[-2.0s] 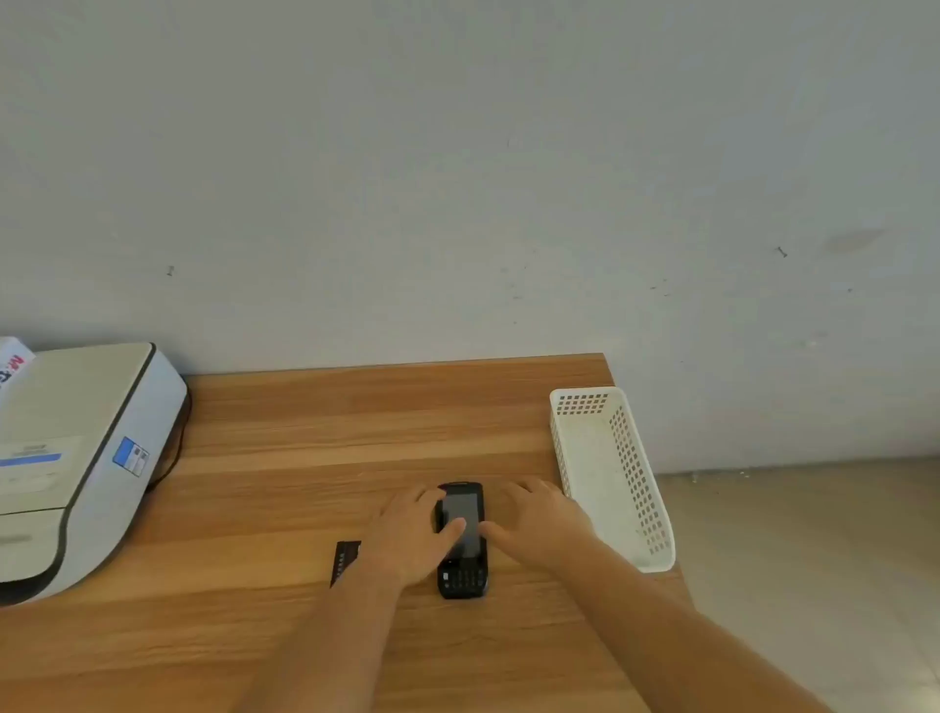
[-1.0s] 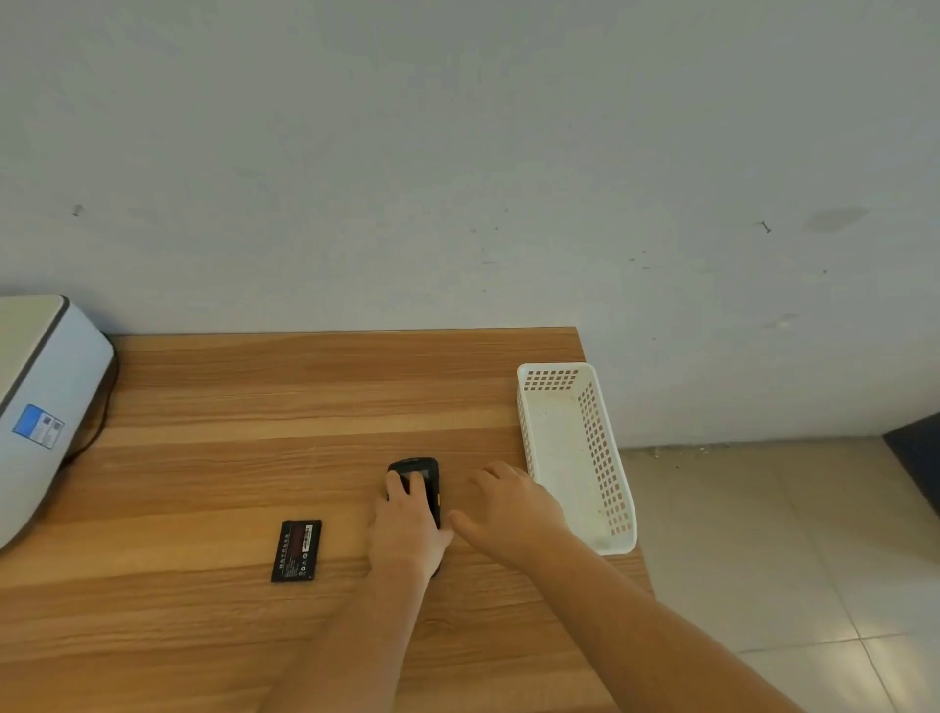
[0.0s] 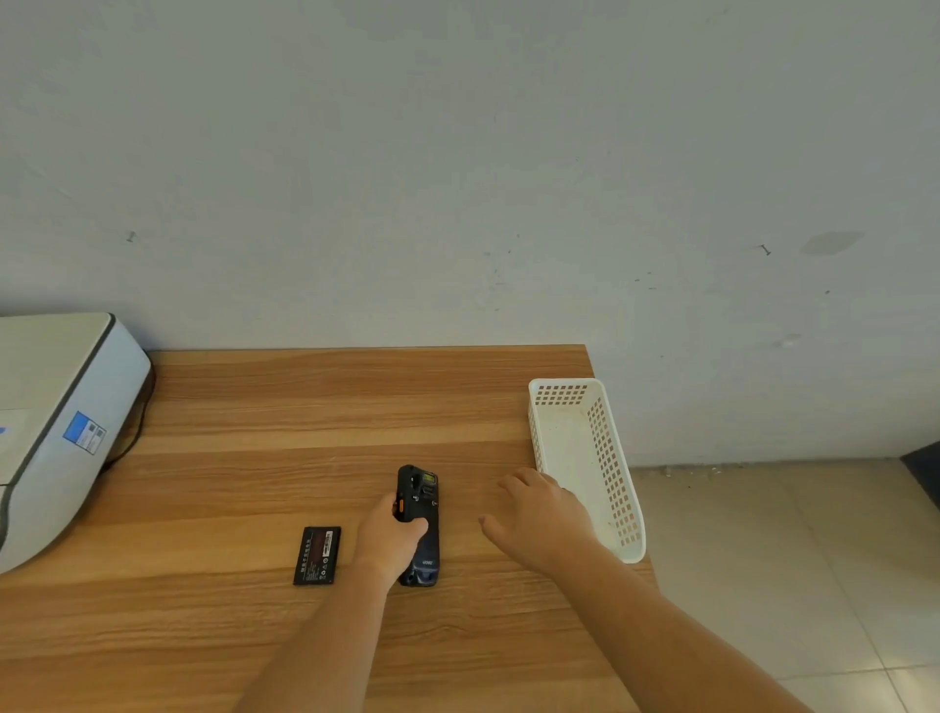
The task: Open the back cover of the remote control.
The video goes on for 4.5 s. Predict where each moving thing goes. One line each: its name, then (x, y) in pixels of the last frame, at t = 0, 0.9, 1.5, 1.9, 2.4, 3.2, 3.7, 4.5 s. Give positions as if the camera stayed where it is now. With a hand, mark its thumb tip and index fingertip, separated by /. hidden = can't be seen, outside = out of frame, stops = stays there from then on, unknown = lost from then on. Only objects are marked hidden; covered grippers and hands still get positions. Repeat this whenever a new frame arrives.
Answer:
left hand: (422, 523)/(419, 507) (420, 528)/(400, 517) (418, 525)/(401, 513) (386, 512)/(373, 487) (395, 511)/(395, 488) (401, 499)/(404, 495) stops
right hand: (482, 508)/(499, 470) (468, 526)/(483, 489) (452, 534)/(468, 500) (428, 526)/(444, 493) (433, 511)/(442, 482) (432, 497)/(434, 494) stops

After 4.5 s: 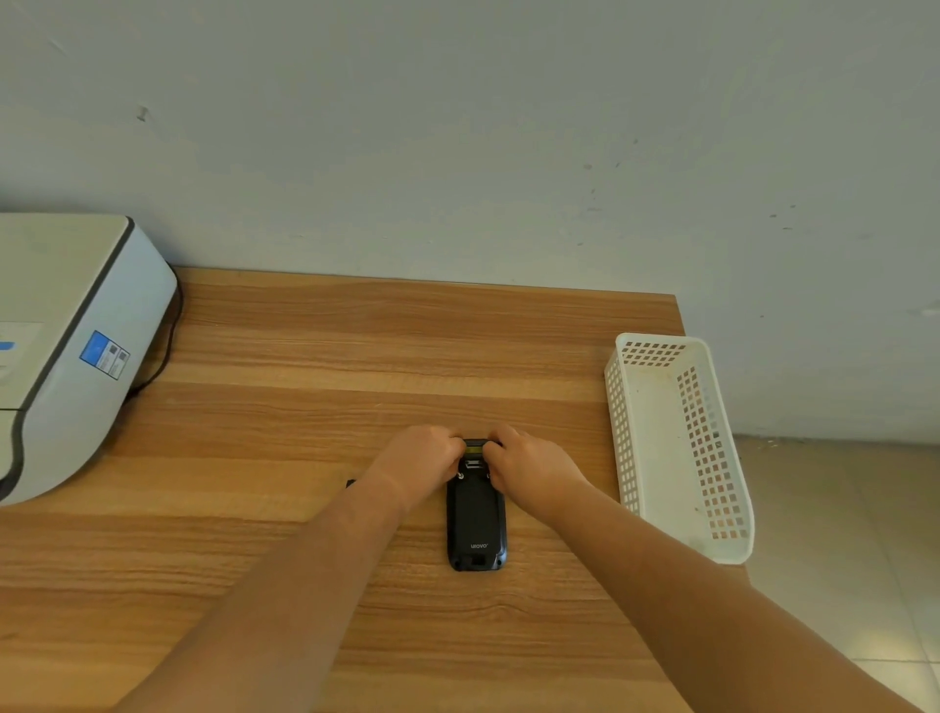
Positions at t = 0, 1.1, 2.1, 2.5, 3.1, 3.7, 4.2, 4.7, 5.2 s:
black back cover: (476, 516) (476, 516) (476, 516) (476, 516) (476, 516) (475, 508) (478, 503) (464, 483) (467, 485)
left hand: (461, 453)/(460, 454) (458, 457)/(455, 462) (457, 457)/(461, 455) (456, 456)/(456, 457) (469, 551)/(444, 475) (483, 552)/(453, 488) (483, 544)/(451, 477) (435, 552)/(414, 495) (434, 529)/(420, 482)
right hand: (492, 465)/(495, 459) (501, 476)/(503, 467) (491, 457)/(491, 452) (490, 460)/(495, 460) (469, 498)/(479, 466) (460, 482)/(480, 450) (466, 465)/(487, 450) (447, 488)/(478, 447) (457, 487)/(488, 442)

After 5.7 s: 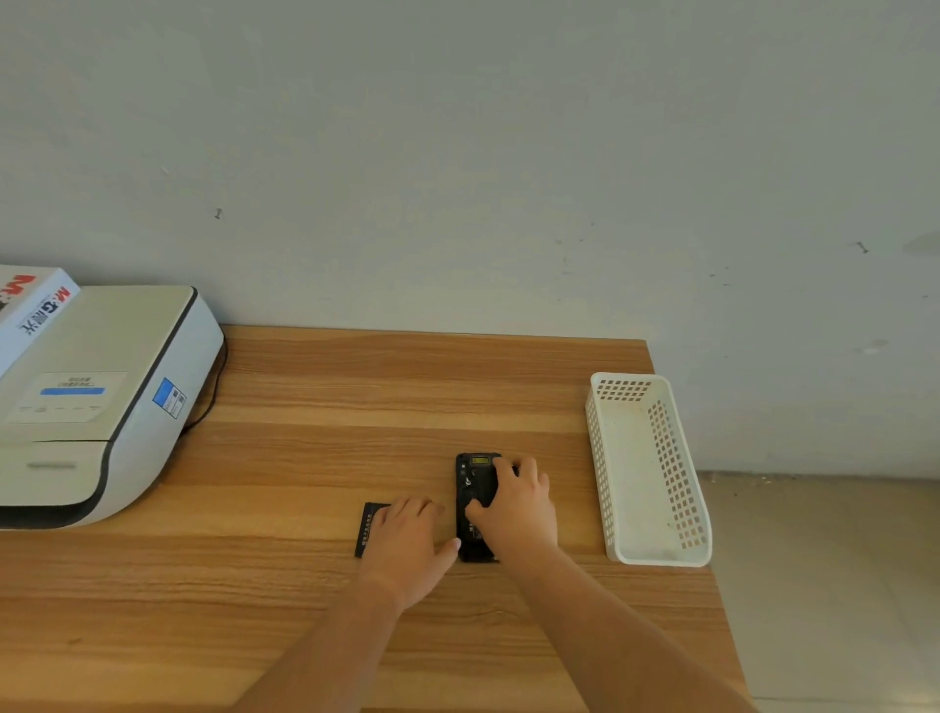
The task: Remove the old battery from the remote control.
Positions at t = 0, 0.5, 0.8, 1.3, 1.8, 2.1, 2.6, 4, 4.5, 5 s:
black back cover: (488, 497) (537, 482) (537, 514) (539, 519) (554, 524) stops
left hand: (459, 532)/(445, 500) (472, 526)/(457, 496) (463, 540)/(446, 507) (456, 542)/(442, 500) (444, 546)/(432, 509) (442, 551)/(429, 516) (443, 547)/(432, 512) (452, 535)/(441, 499) (438, 531)/(428, 495) (436, 526)/(428, 490)
right hand: (474, 496)/(498, 458) (524, 485)/(543, 450) (530, 517)/(545, 490) (525, 503)/(545, 480) (468, 531)/(474, 481) (470, 538)/(475, 488) (482, 533)/(477, 492) (477, 538)/(474, 489) (463, 522)/(479, 488) (465, 525)/(485, 492)

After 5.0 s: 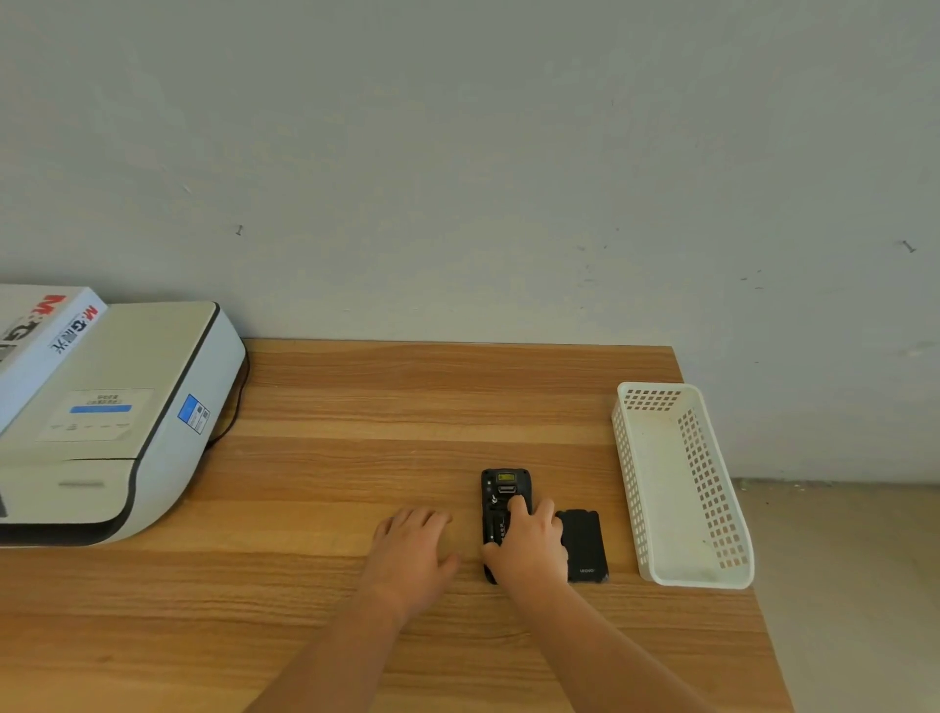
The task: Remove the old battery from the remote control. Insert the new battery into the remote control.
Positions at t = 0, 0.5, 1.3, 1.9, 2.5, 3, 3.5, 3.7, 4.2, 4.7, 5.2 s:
flat black battery: (502, 525) (516, 520) (677, 473) (656, 501) (657, 517) (665, 522) stops
flat black battery: (402, 538) (402, 538) (402, 538) (402, 538) (402, 538) (402, 538) (402, 538) (410, 541) (404, 547) (442, 513) (509, 534)
left hand: (463, 545)/(453, 506) (474, 544)/(462, 506) (538, 532)/(524, 499) (523, 545)/(506, 510) (520, 544)/(503, 508) (475, 525)/(460, 491) (425, 533)/(412, 504) (420, 535)/(408, 501) (395, 572)/(410, 504) (446, 540)/(442, 476) (508, 561)/(514, 503)
right hand: (492, 542)/(512, 508) (503, 531)/(524, 501) (667, 482)/(692, 451) (652, 508)/(670, 487) (651, 501)/(668, 486) (562, 486)/(572, 445) (527, 531)/(536, 493) (530, 527)/(540, 488) (536, 533)/(543, 490) (544, 522)/(547, 488) (559, 534)/(560, 500)

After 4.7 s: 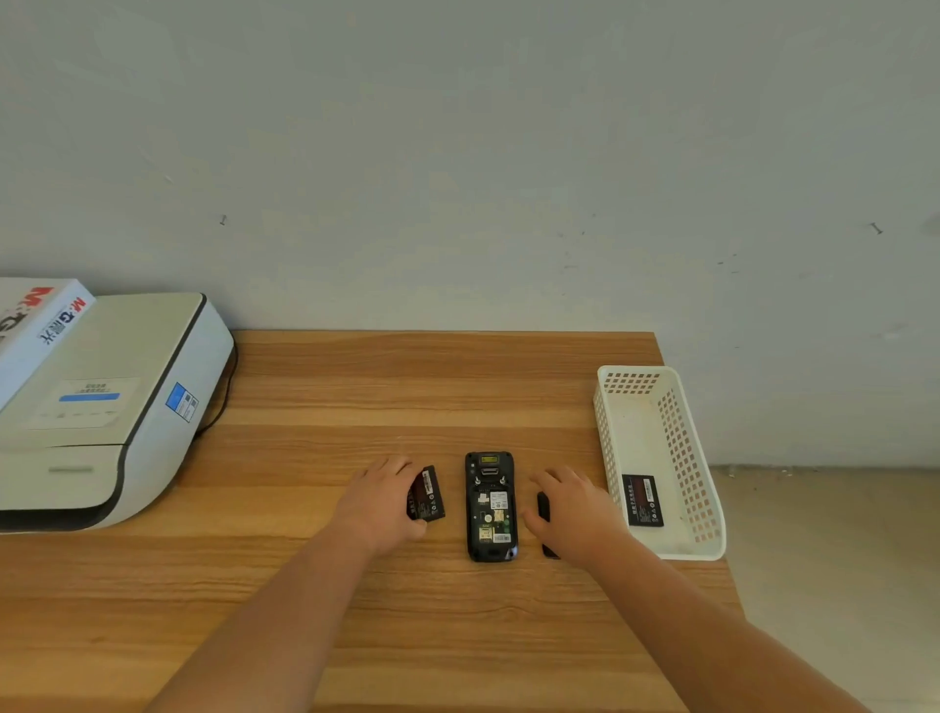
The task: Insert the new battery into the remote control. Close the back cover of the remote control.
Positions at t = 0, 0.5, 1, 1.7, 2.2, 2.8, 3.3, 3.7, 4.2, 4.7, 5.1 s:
black back cover: (546, 519) (546, 519) (546, 519) (546, 519) (546, 519) (546, 519) (546, 519) (550, 525) (560, 543) (524, 492) (483, 504)
flat black battery: (425, 494) (491, 513) (492, 518) (491, 512) (491, 513) (491, 514) (491, 514) (491, 514) (491, 514) (491, 514) hidden
left hand: (428, 519)/(425, 458) (488, 539)/(495, 483) (493, 539)/(495, 491) (478, 532)/(484, 503) (475, 542)/(480, 521) (482, 529)/(486, 503) (480, 523)/(480, 502) (461, 525)/(455, 507) (475, 515)/(469, 500) (477, 496)/(471, 478) (466, 491)/(458, 505)
right hand: (522, 499)/(526, 468) (537, 511)/(539, 480) (536, 509)/(536, 481) (516, 546)/(501, 507) (514, 564)/(497, 519) (508, 543)/(498, 497) (575, 537)/(554, 478) (561, 553)/(553, 482) (567, 522)/(555, 509) (526, 467)/(509, 458) (483, 478)/(469, 468)

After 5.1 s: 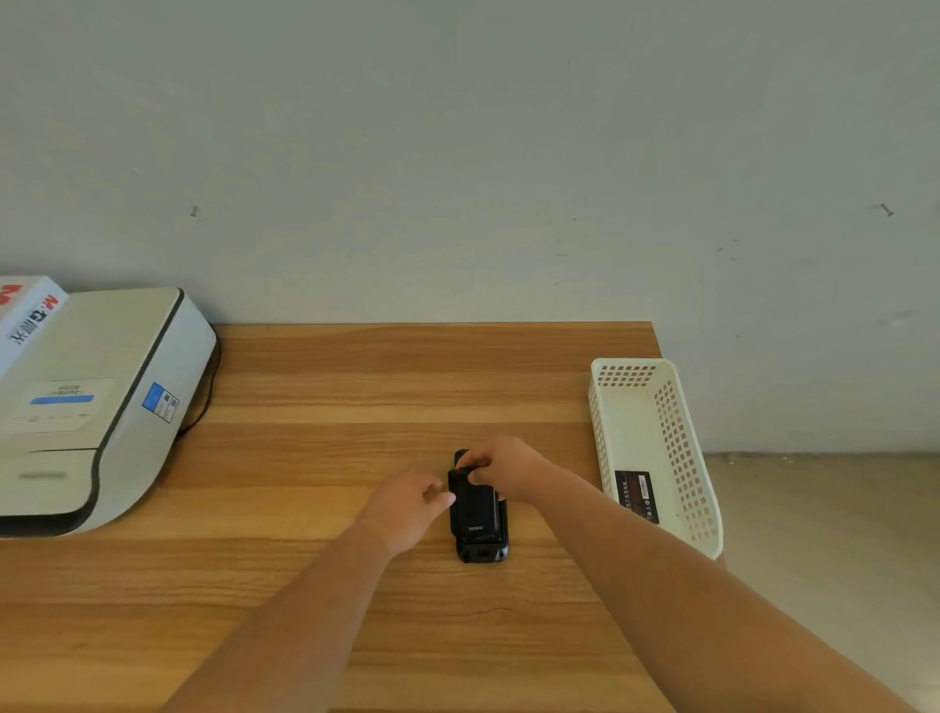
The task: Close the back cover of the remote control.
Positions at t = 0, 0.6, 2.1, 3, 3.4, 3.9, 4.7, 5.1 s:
left hand: (453, 492)/(446, 506) (463, 495)/(459, 498) (465, 507)/(459, 508) (466, 480)/(457, 486) (469, 486)/(455, 488) (467, 487)/(456, 476) (472, 494)/(480, 467) (468, 494)/(478, 470)
right hand: (471, 477)/(458, 467) (480, 478)/(468, 461) (492, 504)/(497, 470) (497, 480)/(516, 479) (489, 490)/(511, 491) (485, 493)/(499, 462) (490, 501)/(485, 472) (490, 504)/(479, 469)

